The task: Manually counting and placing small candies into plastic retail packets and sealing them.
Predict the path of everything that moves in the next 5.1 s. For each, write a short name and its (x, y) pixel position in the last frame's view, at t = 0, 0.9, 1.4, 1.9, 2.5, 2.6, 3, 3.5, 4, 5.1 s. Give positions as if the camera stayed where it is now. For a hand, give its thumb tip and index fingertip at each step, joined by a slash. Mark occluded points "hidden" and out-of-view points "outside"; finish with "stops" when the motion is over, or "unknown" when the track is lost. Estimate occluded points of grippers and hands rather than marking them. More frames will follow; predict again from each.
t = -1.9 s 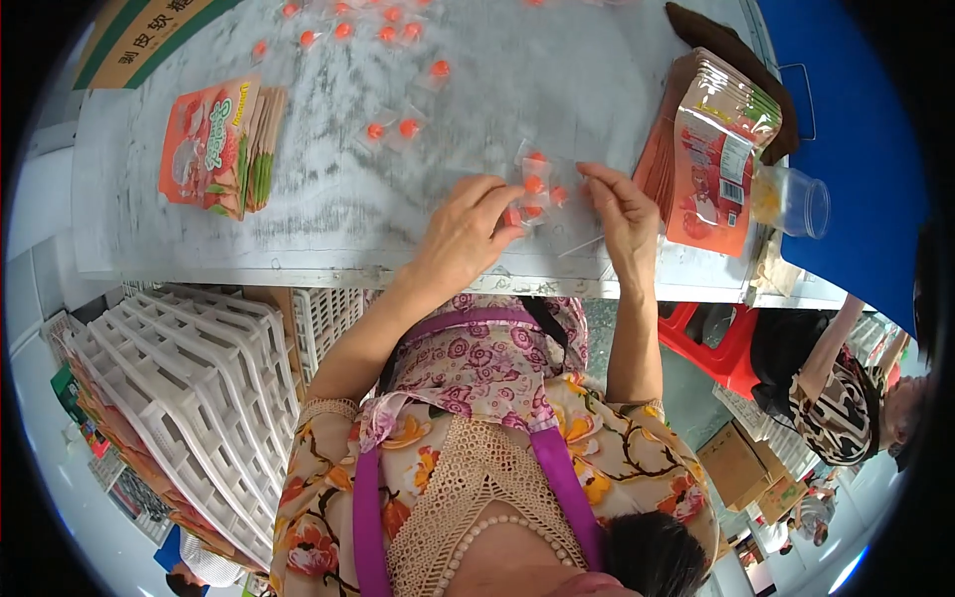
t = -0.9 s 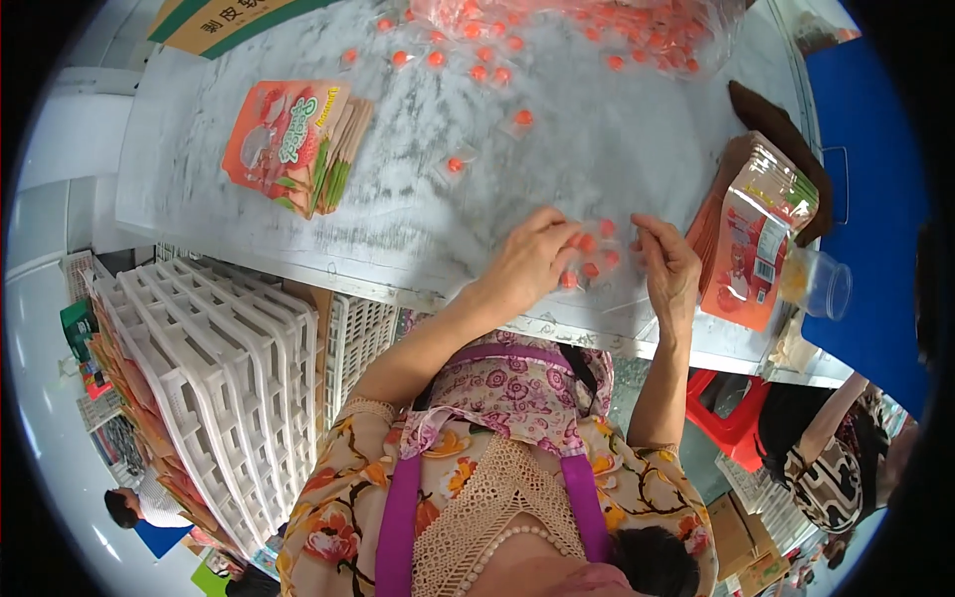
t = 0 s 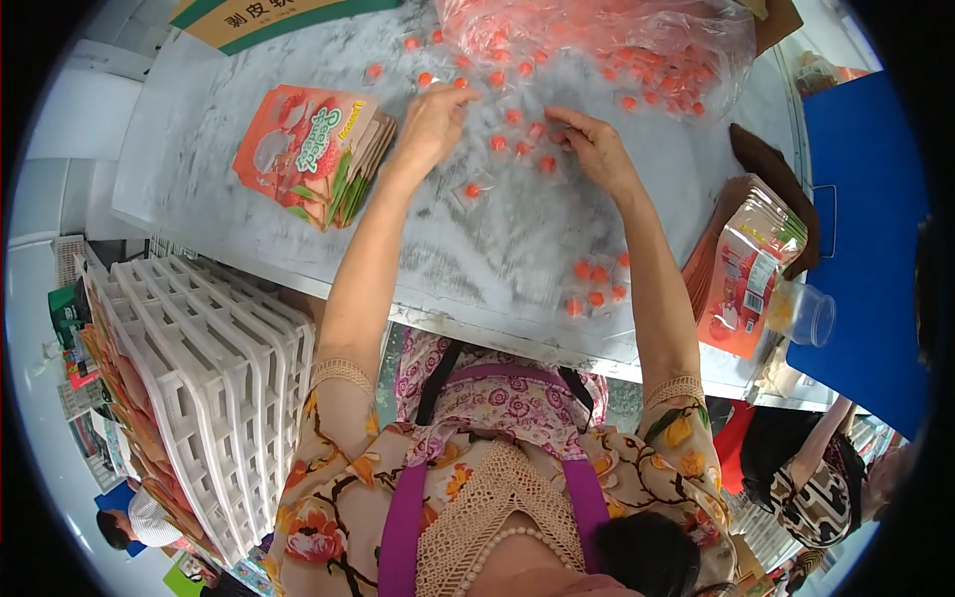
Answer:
bunch of wrapped red candies: (524, 142) (519, 272) stops
bunch of wrapped red candies: hidden (487, 70) (494, 119) (507, 129) (510, 128) (511, 130) (514, 135) (490, 142) (494, 141) (491, 215)
left hand: (453, 113)/(473, 90) (454, 122)/(465, 92) (464, 132)/(473, 99) (470, 134)/(482, 99) (482, 138)/(493, 101) (489, 137)/(504, 101) (502, 137)/(507, 109) (460, 129)/(467, 99) (443, 168)/(487, 106) (358, 176)/(338, 136)
right hand: (570, 133)/(546, 110) (558, 129)/(533, 106) (535, 127)/(511, 109) (581, 128)/(558, 107) (558, 122)/(530, 104) (551, 120)/(524, 105) (548, 127)/(526, 114) (543, 132)/(533, 116) (552, 148)/(533, 130) (610, 233)/(601, 211)

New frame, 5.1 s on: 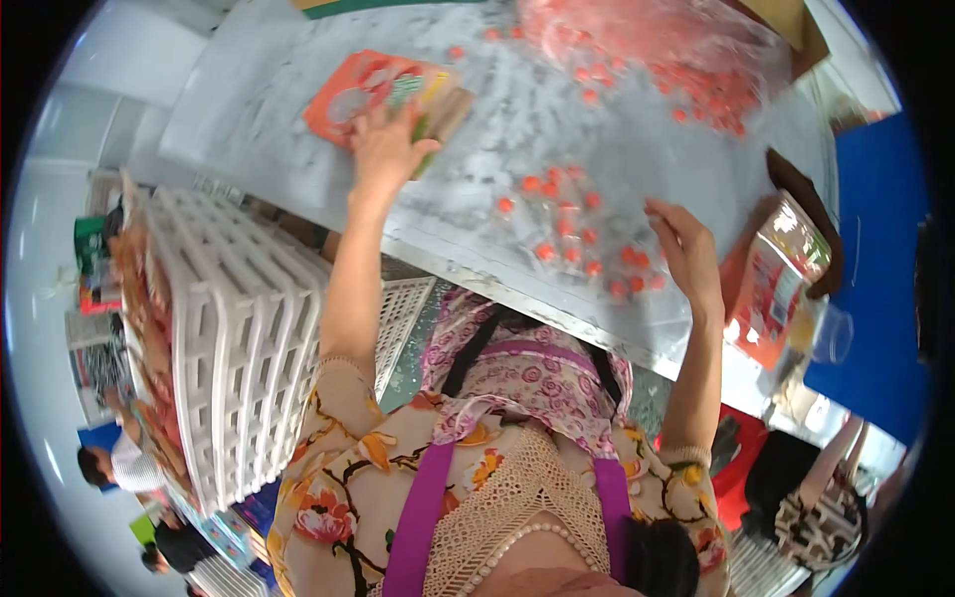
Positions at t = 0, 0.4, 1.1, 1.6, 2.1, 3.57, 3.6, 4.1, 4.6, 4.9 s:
orange-red candy pouch: (379, 101) (380, 106) (378, 100) (414, 94) (499, 54) (541, 164) (542, 162) (528, 159) (506, 171) (496, 173)
bunch of wrapped red candies: (569, 245) (569, 245) (569, 245) (569, 245) (569, 245) (598, 156) (598, 157) (587, 162) hidden hidden
left hand: (426, 141)/(414, 101) (408, 133)/(395, 139) (411, 131)/(393, 147) (408, 117)/(399, 124) (457, 84)/(480, 69) (533, 156)/(551, 141) (532, 152)/(548, 140) (542, 134)/(554, 126) (565, 168)/(579, 148) (566, 147)/(579, 144)
right hand: (654, 224)/(648, 203) (569, 212)/(556, 194) (437, 141)/(416, 123) (455, 144)/(445, 131) (544, 128)/(540, 114) (616, 102)/(611, 108) (604, 108)/(601, 114) (576, 154)/(580, 146) (607, 127)/(605, 138) (576, 142)/(582, 110)

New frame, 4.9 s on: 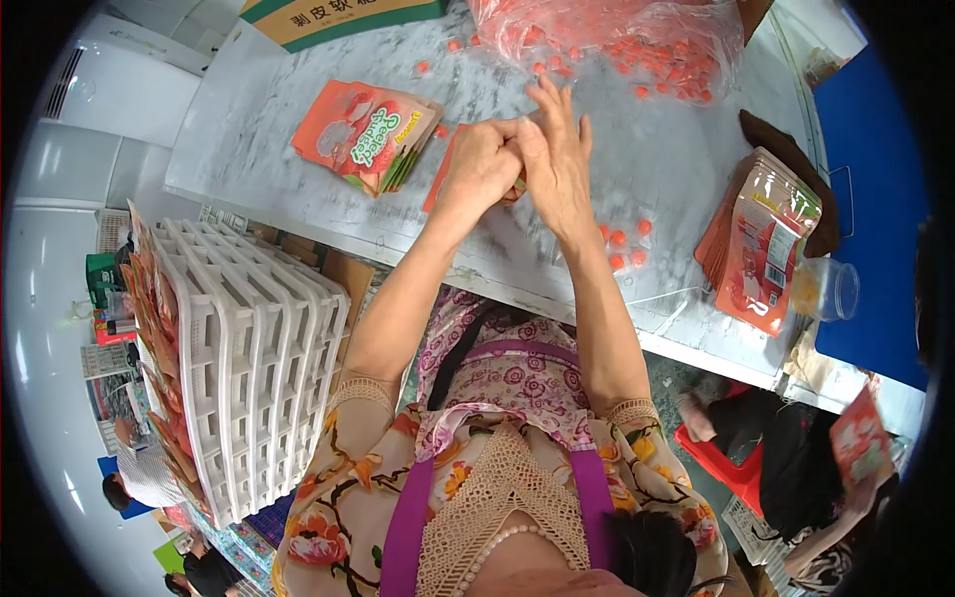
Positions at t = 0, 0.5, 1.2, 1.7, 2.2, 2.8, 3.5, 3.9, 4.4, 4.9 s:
orange-red candy pouch: (460, 170) (382, 107) (475, 153) (558, 173) (522, 183) (505, 182) (541, 145) (553, 161) (543, 164) (558, 186)
bunch of wrapped red candies: (624, 243) (624, 243) (618, 246) (651, 194) (601, 158) hidden hidden hidden hidden hidden
left hand: (521, 135)/(536, 131) (357, 76)/(374, 57) (457, 139)/(467, 116) (543, 168)/(552, 140) (564, 168)/(577, 157) (566, 163)/(578, 150) (510, 112)/(522, 89) (528, 133)/(542, 106) (523, 142)/(522, 93) (528, 171)/(533, 167)
right hand: (519, 126)/(528, 98) (444, 145)/(451, 128) (548, 269)/(564, 216) (634, 177)/(636, 187) (618, 128)/(612, 134) (589, 153)/(589, 119) (632, 237)/(649, 218) (651, 91)/(636, 84) (550, 214)/(567, 191) (582, 190)/(584, 181)

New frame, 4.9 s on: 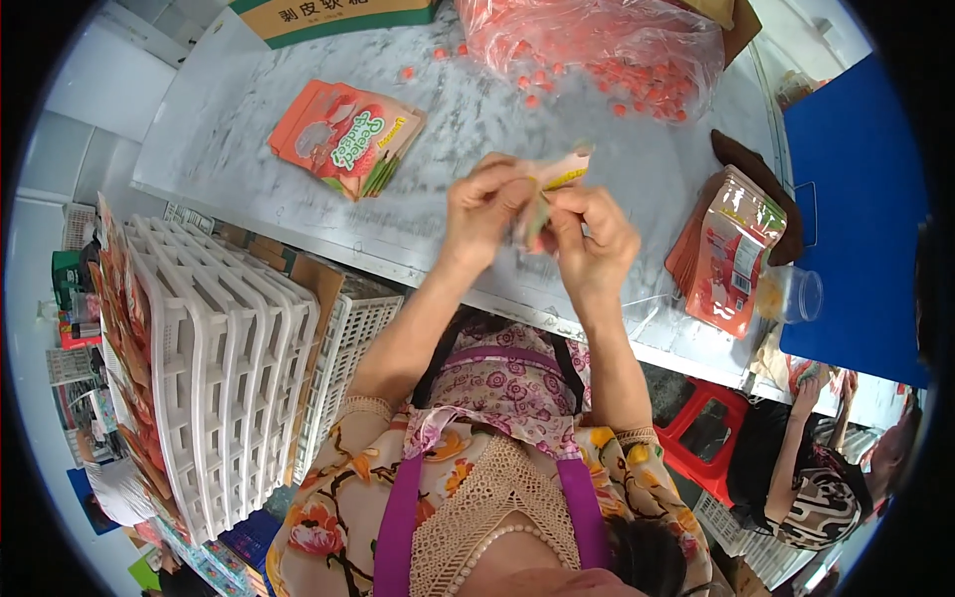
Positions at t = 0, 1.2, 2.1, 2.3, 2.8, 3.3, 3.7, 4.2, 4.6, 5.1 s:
orange-red candy pouch: (546, 197) (507, 231) (478, 235) (328, 285) hidden hidden hidden hidden hidden hidden
handful of wrapped red candies: hidden hidden hidden hidden hidden (666, 102) (623, 101) (598, 184) (590, 185) (582, 244)
left hand: (517, 181)/(521, 178) (511, 209)/(516, 199) (473, 212)/(463, 197) (330, 253)/(331, 225) unknown
right hand: (571, 202)/(573, 193) (545, 216)/(553, 200) (515, 217)/(551, 198) (427, 231)/(454, 180) (255, 206)/(233, 160) (683, 83)/(685, 83) (615, 85)/(631, 72) (649, 166)/(636, 159) (583, 226)/(602, 189) (622, 254)/(635, 230)

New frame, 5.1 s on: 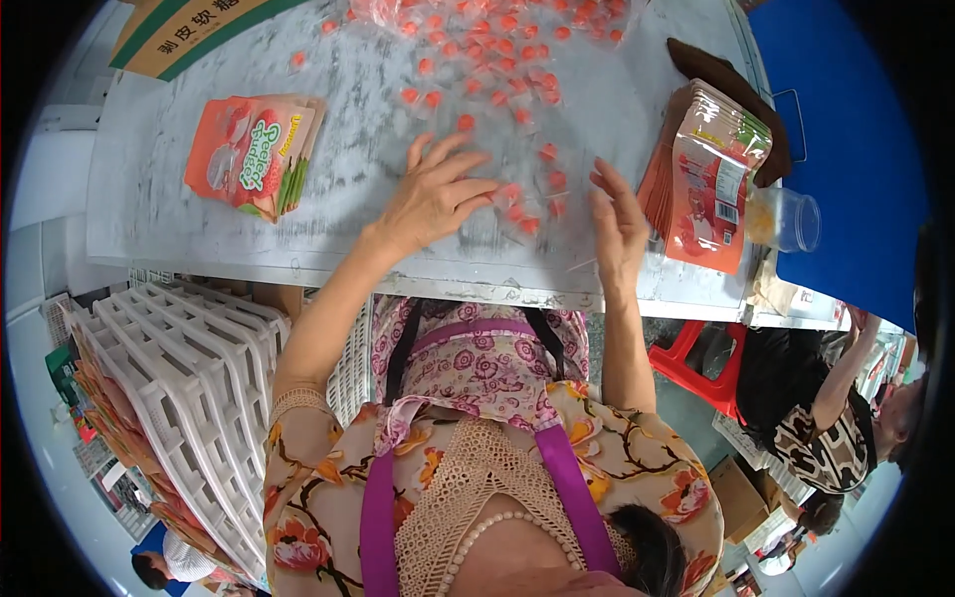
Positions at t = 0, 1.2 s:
handful of wrapped red candies: (533, 200) (537, 231)
left hand: (487, 205)/(496, 187) (490, 241)/(510, 205)
right hand: (581, 203)/(592, 171) (587, 223)/(566, 199)

